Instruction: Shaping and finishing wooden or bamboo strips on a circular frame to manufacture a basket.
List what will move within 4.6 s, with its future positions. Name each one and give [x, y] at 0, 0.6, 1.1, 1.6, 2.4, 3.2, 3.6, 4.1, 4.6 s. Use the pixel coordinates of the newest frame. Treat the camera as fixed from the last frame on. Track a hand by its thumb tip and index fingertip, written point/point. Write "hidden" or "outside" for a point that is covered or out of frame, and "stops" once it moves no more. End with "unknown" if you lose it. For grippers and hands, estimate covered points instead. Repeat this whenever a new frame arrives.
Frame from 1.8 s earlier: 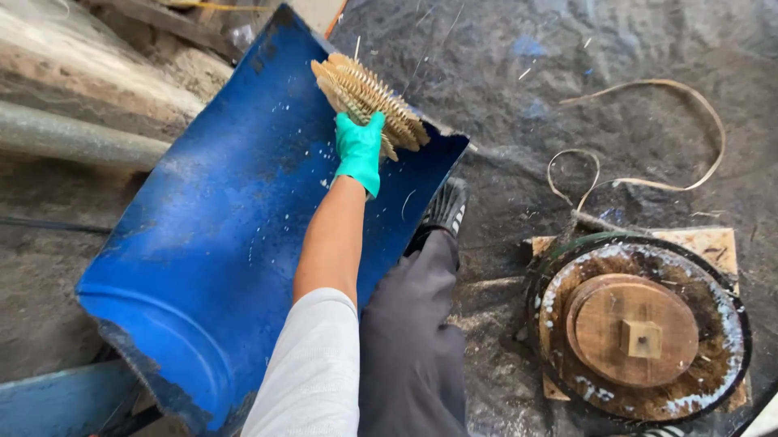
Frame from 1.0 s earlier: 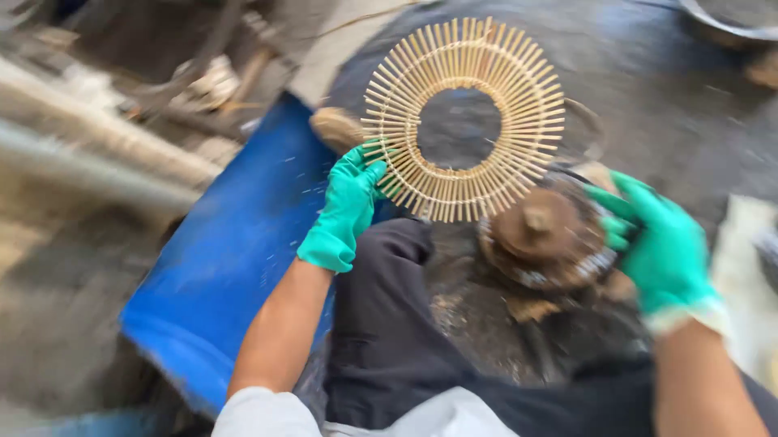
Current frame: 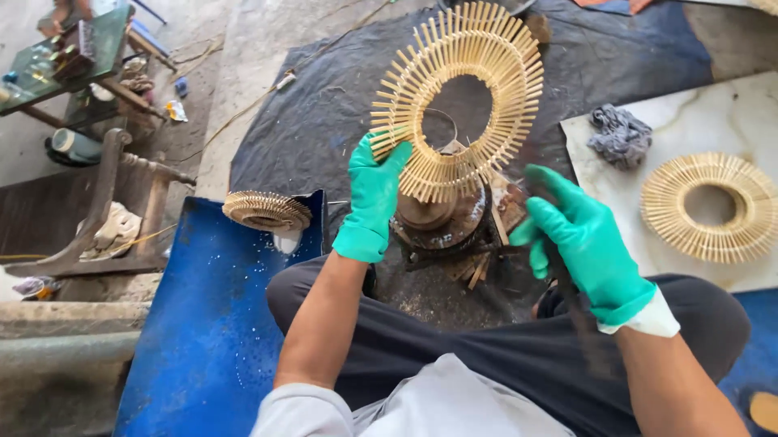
woven bamboo ring with radial spokes: [458, 107] [475, 115] [466, 101] [479, 105] [459, 99] [456, 98] [471, 97] [470, 110] [454, 113]
long dark flat metal blade: [566, 279] [530, 252] [539, 265] [531, 236] [520, 230] [531, 230] [528, 228] [524, 235] [530, 253]
left hand: [410, 148]/[402, 131] [414, 148]/[405, 128] [410, 147]/[398, 127] [410, 144]/[398, 120] [396, 144]/[385, 123] [394, 147]/[381, 127] [401, 146]/[390, 125] [403, 148]/[392, 127] [395, 154]/[383, 134]
right hand: [552, 191]/[542, 170] [503, 211]/[486, 192] [508, 194]/[488, 176] [507, 201]/[486, 184] [495, 208]/[480, 190] [507, 182]/[483, 170] [503, 202]/[487, 184] [500, 209]/[485, 192] [501, 192]/[483, 178]

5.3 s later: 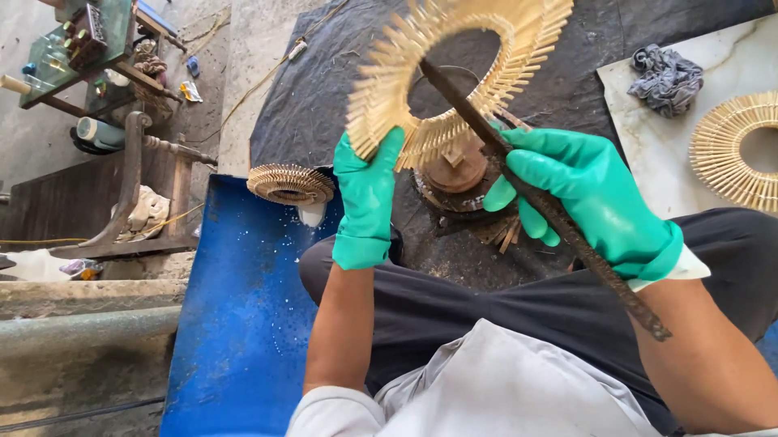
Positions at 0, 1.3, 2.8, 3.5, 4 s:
woven bamboo ring with radial spokes: [456, 72] [453, 66] [449, 67] [473, 74] [457, 92]
long dark flat metal blade: [543, 200] [551, 230] [555, 246] [541, 218] [560, 245]
left hand: [406, 138]/[388, 113] [392, 134]/[375, 110] [390, 138]/[372, 118] [398, 144]/[381, 121] [392, 151]/[376, 131]
right hand: [520, 157]/[495, 145] [504, 184]/[490, 166] [507, 161]/[489, 144] [506, 188]/[487, 174] [501, 183]/[486, 171]

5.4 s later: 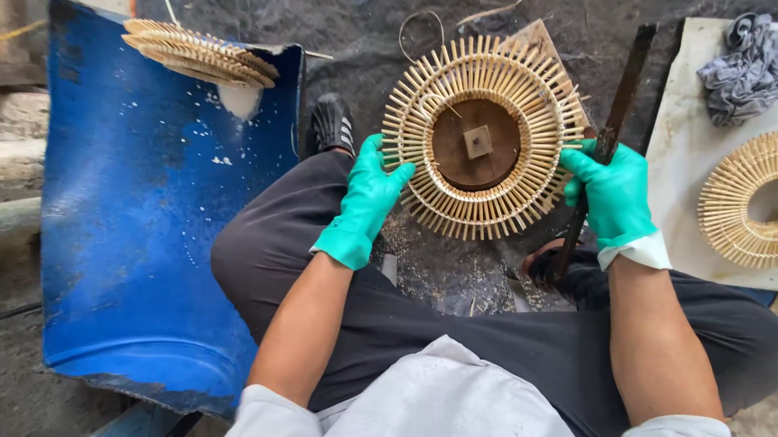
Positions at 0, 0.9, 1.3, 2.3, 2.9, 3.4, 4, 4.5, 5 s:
long dark flat metal blade: [605, 148] [607, 134] [592, 131] [625, 232] [576, 288] [592, 268] [574, 176] [578, 168] [612, 282]
round wooden turntable mold with square peg: [478, 143] [478, 143] [478, 143] [482, 148] [491, 150] [497, 151] [493, 145] [494, 143] [484, 146]
left hand: [411, 168]/[392, 138] [452, 159]/[436, 110] [491, 185]/[495, 138] [470, 184]/[483, 126] [481, 181]/[483, 116] [467, 169]/[513, 110] [474, 189]/[511, 119] [480, 186]/[524, 118] [469, 185]/[476, 109]
right hand: [564, 153]/[569, 152] [574, 135]/[579, 135] [562, 140]/[566, 139] [658, 161]/[623, 170] [587, 245]/[573, 221] [610, 230]/[599, 210] [558, 156]/[556, 160] [542, 159]/[567, 154] [633, 238]/[624, 222]

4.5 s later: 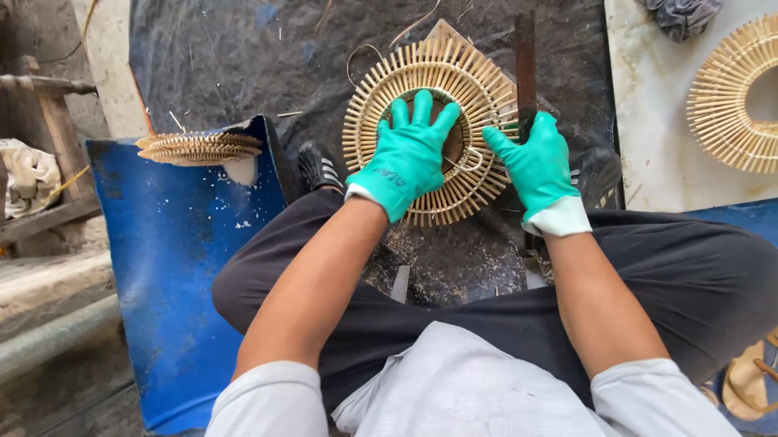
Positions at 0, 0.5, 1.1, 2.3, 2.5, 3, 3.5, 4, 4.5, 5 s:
long dark flat metal blade: [526, 134] [570, 237] [533, 244] [534, 250] [541, 254] [539, 261] [535, 248] [537, 250] [548, 252] [542, 256]
left hand: [438, 178]/[457, 104] [434, 179]/[417, 108] [440, 175]/[423, 111] [446, 184]/[440, 125] [449, 180]/[439, 121] [442, 179]/[435, 124] [442, 182]/[423, 125] [441, 182]/[417, 121] [437, 182]/[418, 121] [442, 174]/[429, 118]
right hand: [487, 136]/[514, 122] [572, 190]/[567, 175] [520, 212]/[510, 191] [524, 211]/[516, 192] [532, 219]/[522, 199] [542, 230]/[532, 211] [539, 217]/[526, 196] [533, 218]/[523, 199] [545, 219]/[533, 203] [549, 222]/[540, 205]

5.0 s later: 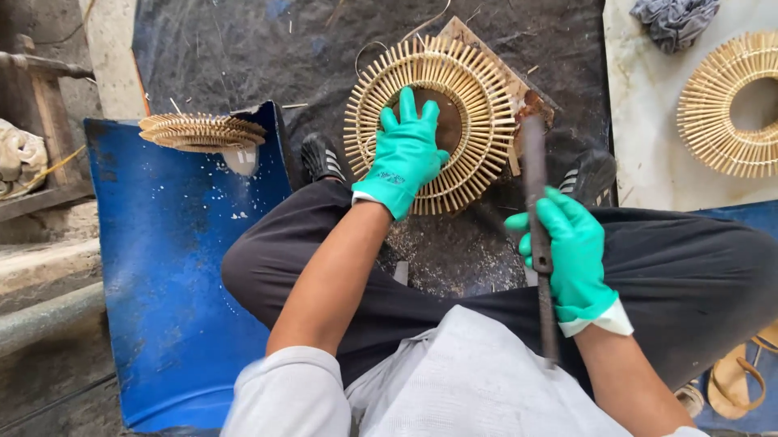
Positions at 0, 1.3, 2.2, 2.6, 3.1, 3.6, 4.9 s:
long dark flat metal blade: [540, 238] [522, 214] [536, 219] [522, 213] [548, 229] [541, 244] [536, 231]
right hand: [548, 204]/[539, 188] [528, 178]/[520, 163] [541, 182]/[534, 165] [518, 179]/[509, 165] [545, 194]/[534, 181] [539, 213]/[529, 199] [535, 195]/[530, 180]

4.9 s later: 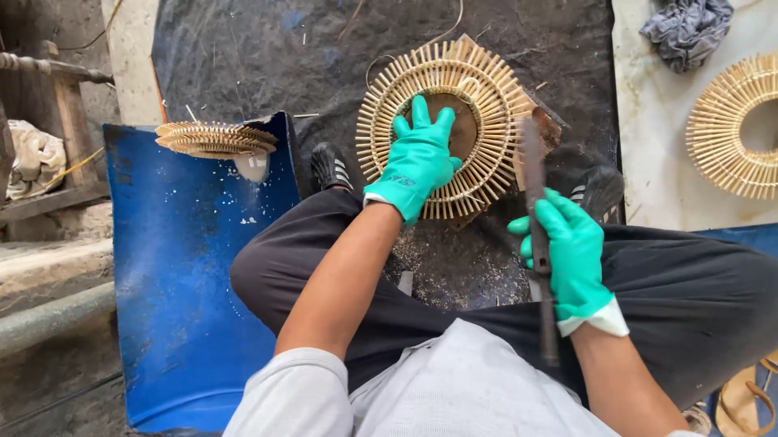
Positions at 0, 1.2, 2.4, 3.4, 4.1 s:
woven bamboo ring with radial spokes: [442, 130] [445, 139] [441, 145] [441, 133] [453, 142]
long dark flat metal blade: [540, 240] [705, 255] [615, 268] [608, 250] [638, 156]
left hand: [456, 166]/[448, 107] [431, 170]/[462, 131] [446, 186]/[434, 116] [450, 180]/[443, 111] [433, 164]/[428, 118]
right hand: [540, 204]/[535, 189] [700, 215]/[677, 201] [529, 231]/[517, 207] [529, 221]/[520, 197] [609, 136]/[593, 138]

